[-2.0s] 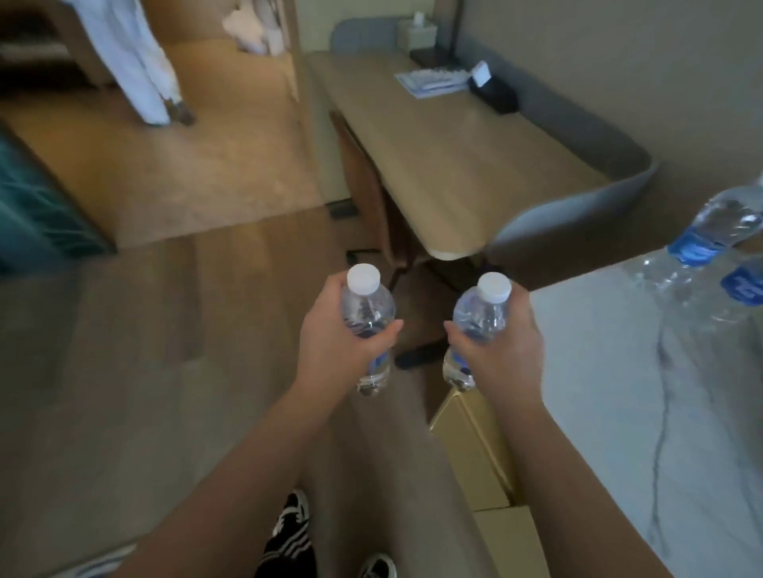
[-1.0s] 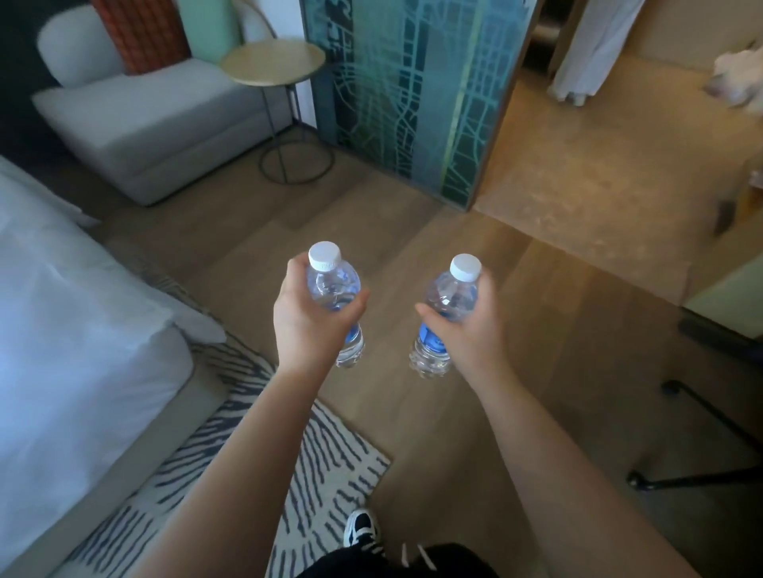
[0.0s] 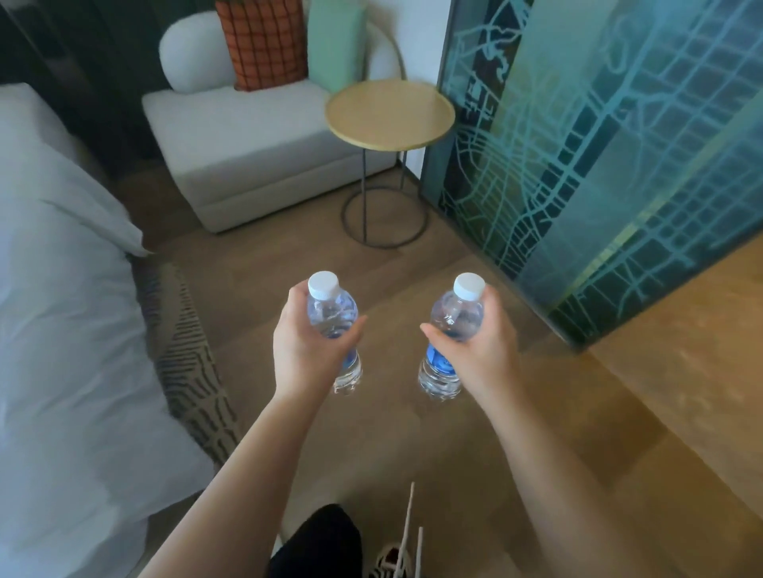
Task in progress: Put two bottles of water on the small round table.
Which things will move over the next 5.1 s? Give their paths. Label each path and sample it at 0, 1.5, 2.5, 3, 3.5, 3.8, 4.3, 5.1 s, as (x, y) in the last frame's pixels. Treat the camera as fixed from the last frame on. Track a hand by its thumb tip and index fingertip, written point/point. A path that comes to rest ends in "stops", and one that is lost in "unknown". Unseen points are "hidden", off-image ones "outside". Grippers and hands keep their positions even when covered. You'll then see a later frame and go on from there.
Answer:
clear water bottle with blue label: (335, 334) (369, 27) (402, 48) (401, 42) (409, 45) stops
clear water bottle with blue label: (451, 337) (402, 37) (423, 64) (421, 59) stops
left hand: (364, 318)/(327, 287) (381, 23)/(370, 19) (408, 55)/(409, 43) (411, 40)/(407, 41) (417, 44)/(422, 40) (414, 44)/(414, 43) (415, 46)/(417, 45) (410, 32)/(407, 29)
right hand: (421, 326)/(459, 289) (392, 25)/(411, 15) (415, 58)/(434, 54) (421, 50)/(433, 44) (425, 45)/(436, 48) (422, 44)/(435, 49) (420, 45)/(433, 49) (422, 34)/(439, 37)

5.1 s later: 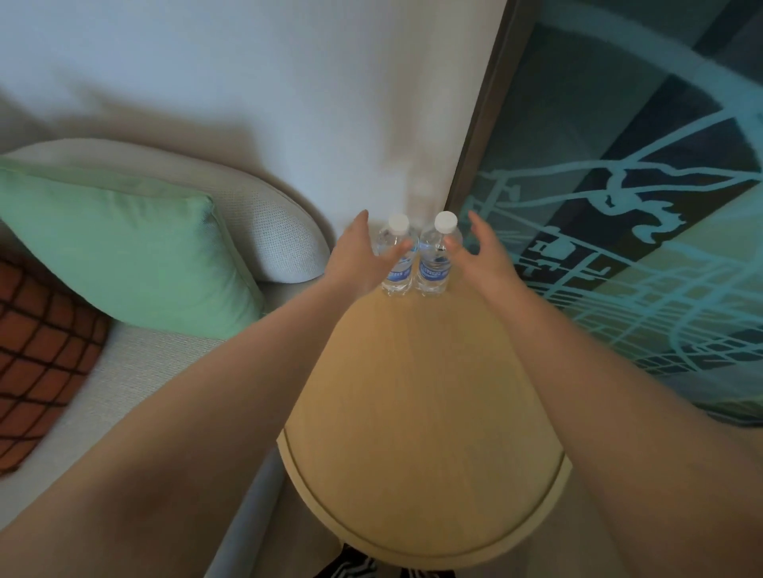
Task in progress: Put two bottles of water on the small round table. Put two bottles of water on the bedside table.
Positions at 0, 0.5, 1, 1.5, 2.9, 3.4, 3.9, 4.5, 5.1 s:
left hand: (408, 241)/(361, 210) (452, 381)/(421, 312) outside/(696, 513) outside unknown
right hand: (445, 236)/(471, 209) (529, 371)/(549, 339) outside outside unknown

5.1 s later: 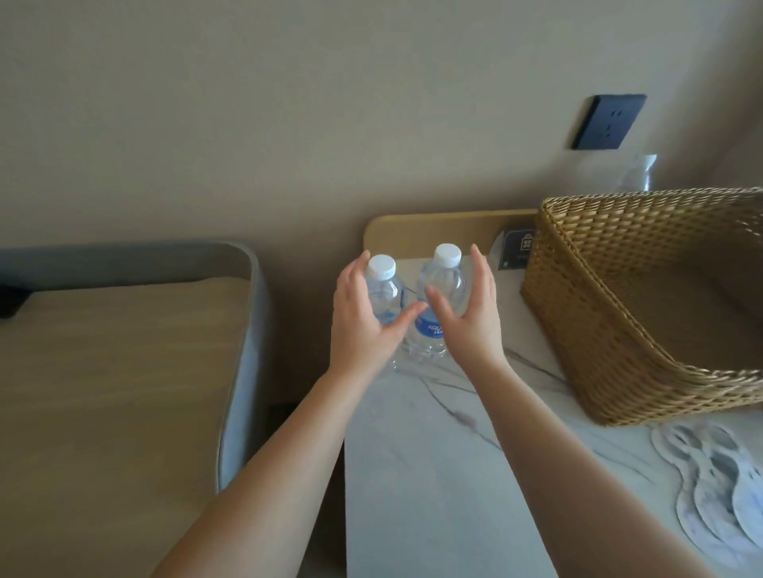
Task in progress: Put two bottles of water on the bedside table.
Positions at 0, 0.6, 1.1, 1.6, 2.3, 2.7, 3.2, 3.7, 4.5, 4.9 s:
clear water bottle with blue label: (383, 310) (384, 317) (581, 427) outside hidden hidden hidden hidden hidden hidden
clear water bottle with blue label: (438, 303) (468, 326) (733, 538) hidden hidden hidden hidden hidden hidden hidden
left hand: (424, 305)/(370, 259) (413, 305)/(384, 278) (652, 446)/(622, 392) unknown
right hand: (428, 288)/(472, 248) (450, 300)/(476, 286) (755, 496)/outside unknown

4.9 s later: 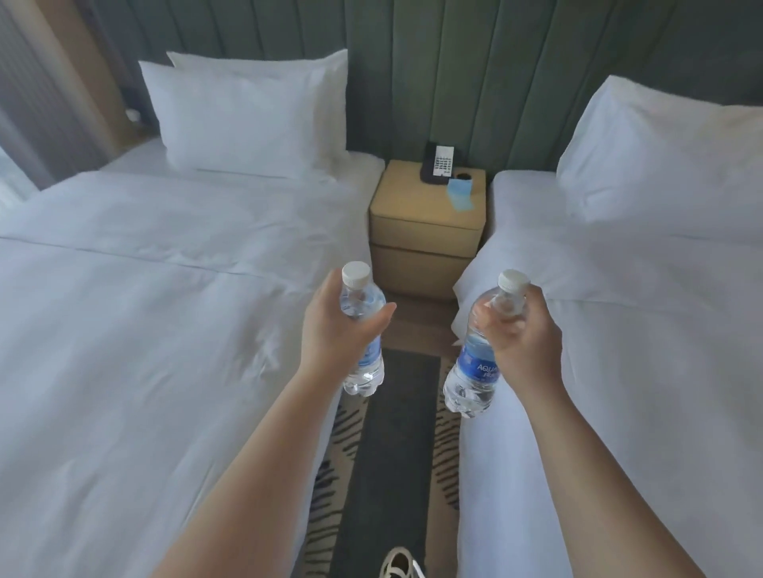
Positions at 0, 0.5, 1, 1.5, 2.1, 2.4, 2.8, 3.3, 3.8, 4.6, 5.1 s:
clear water bottle with blue label: (361, 330) (396, 201) (391, 124) (398, 105) (394, 127) (394, 134) (395, 138) (398, 138) stops
clear water bottle with blue label: (485, 344) (469, 210) (452, 122) (442, 101) (419, 118) (415, 127) (416, 134) stops
left hand: (389, 303)/(360, 289) (414, 183)/(396, 178) (404, 112)/(392, 108) (408, 95)/(398, 95) (401, 119)/(396, 118) (400, 127)/(395, 125) (401, 136)/(395, 127) (404, 132)/(399, 132) stops
right hand: (481, 305)/(500, 287) (467, 188)/(480, 181) (453, 103)/(466, 104) (437, 95)/(444, 90) (414, 112)/(419, 112) (411, 123)/(415, 122) (411, 134)/(417, 127) (414, 135)/(416, 128) (413, 126)/(420, 129) (411, 136)/(415, 128) (412, 132)/(415, 128)

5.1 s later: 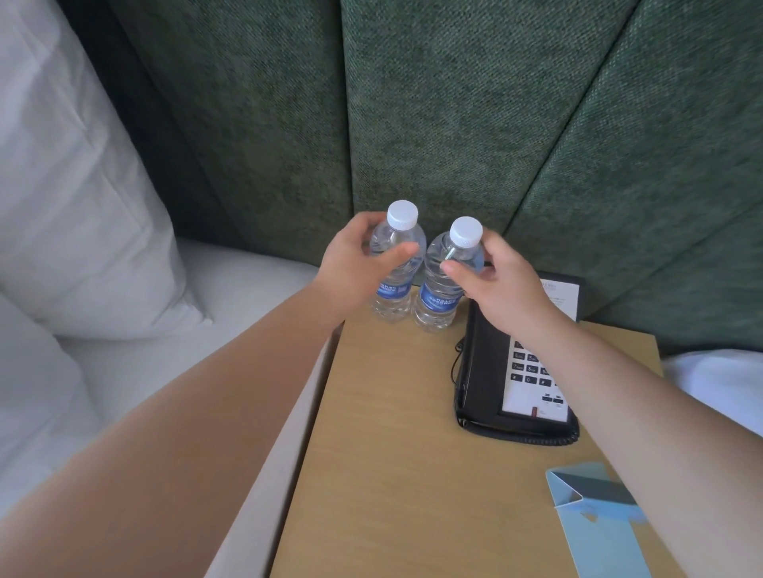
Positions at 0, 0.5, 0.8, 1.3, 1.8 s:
left hand: (414, 246)/(395, 221) (406, 242)/(383, 224) (406, 235)/(354, 191) (488, 384)/(386, 249) unknown
right hand: (441, 262)/(453, 231) (434, 245)/(470, 230) (453, 246)/(491, 217) (550, 395)/(601, 306) outside

